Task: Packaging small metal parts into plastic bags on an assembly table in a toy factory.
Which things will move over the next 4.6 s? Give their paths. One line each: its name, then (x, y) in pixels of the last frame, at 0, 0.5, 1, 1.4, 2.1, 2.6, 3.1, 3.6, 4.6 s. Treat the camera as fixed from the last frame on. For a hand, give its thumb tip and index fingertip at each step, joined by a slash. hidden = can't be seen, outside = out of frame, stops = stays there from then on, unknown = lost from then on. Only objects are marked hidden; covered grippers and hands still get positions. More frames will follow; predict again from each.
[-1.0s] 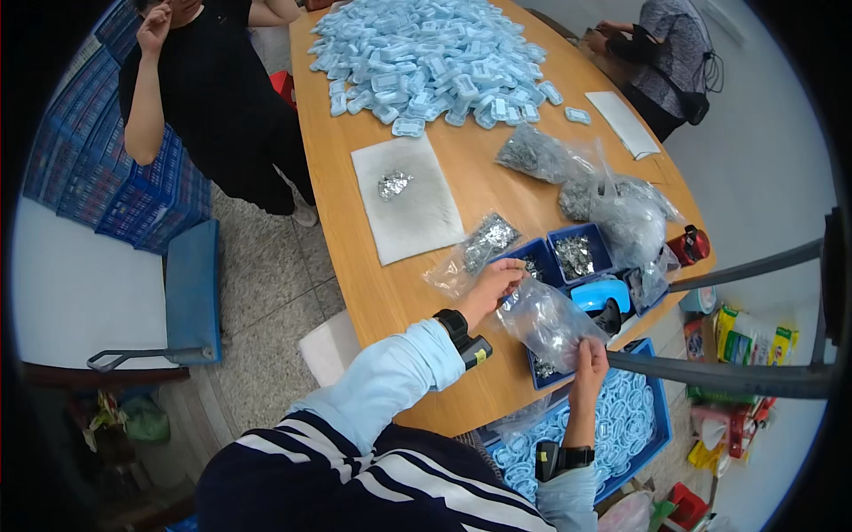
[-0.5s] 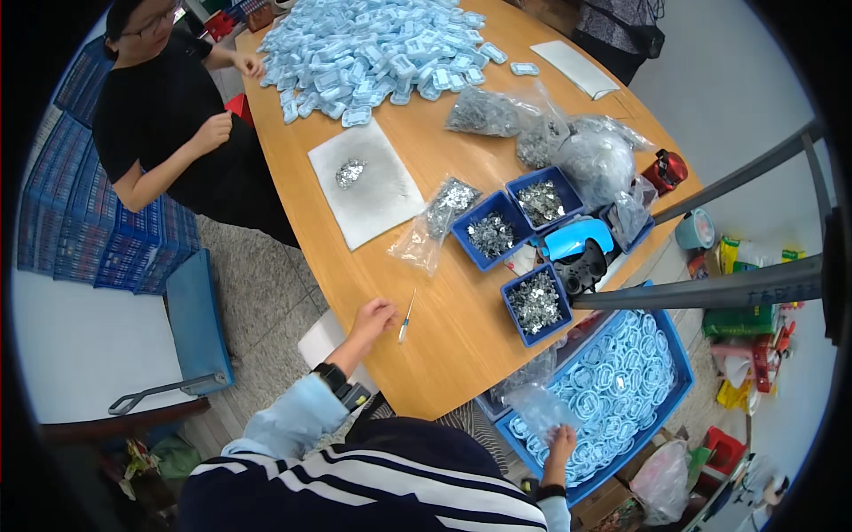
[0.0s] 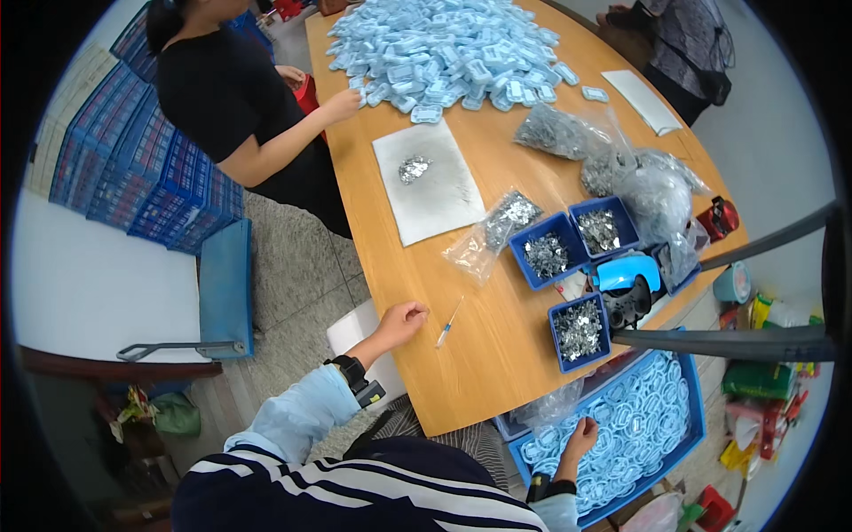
pink stool with white foam seat pad: (362, 346) (362, 346) (370, 340) (372, 331) (322, 253) (308, 231) (308, 231) hidden hidden
left hand: (424, 316)/(423, 312) (365, 314)/(366, 311) (365, 341)/(357, 318) (367, 324)/(374, 300) (338, 271)/(334, 247) (342, 167)/(342, 163) (376, 163)/(393, 145) (369, 166)/(387, 150) (371, 159)/(384, 142)
right hand: (579, 419)/(584, 418) (420, 362)/(415, 346) (389, 307)/(385, 277) (394, 315)/(390, 286) (388, 323)/(384, 295) (374, 320)/(377, 287) (396, 263)/(422, 243) (399, 252)/(434, 249) (407, 245)/(434, 239)

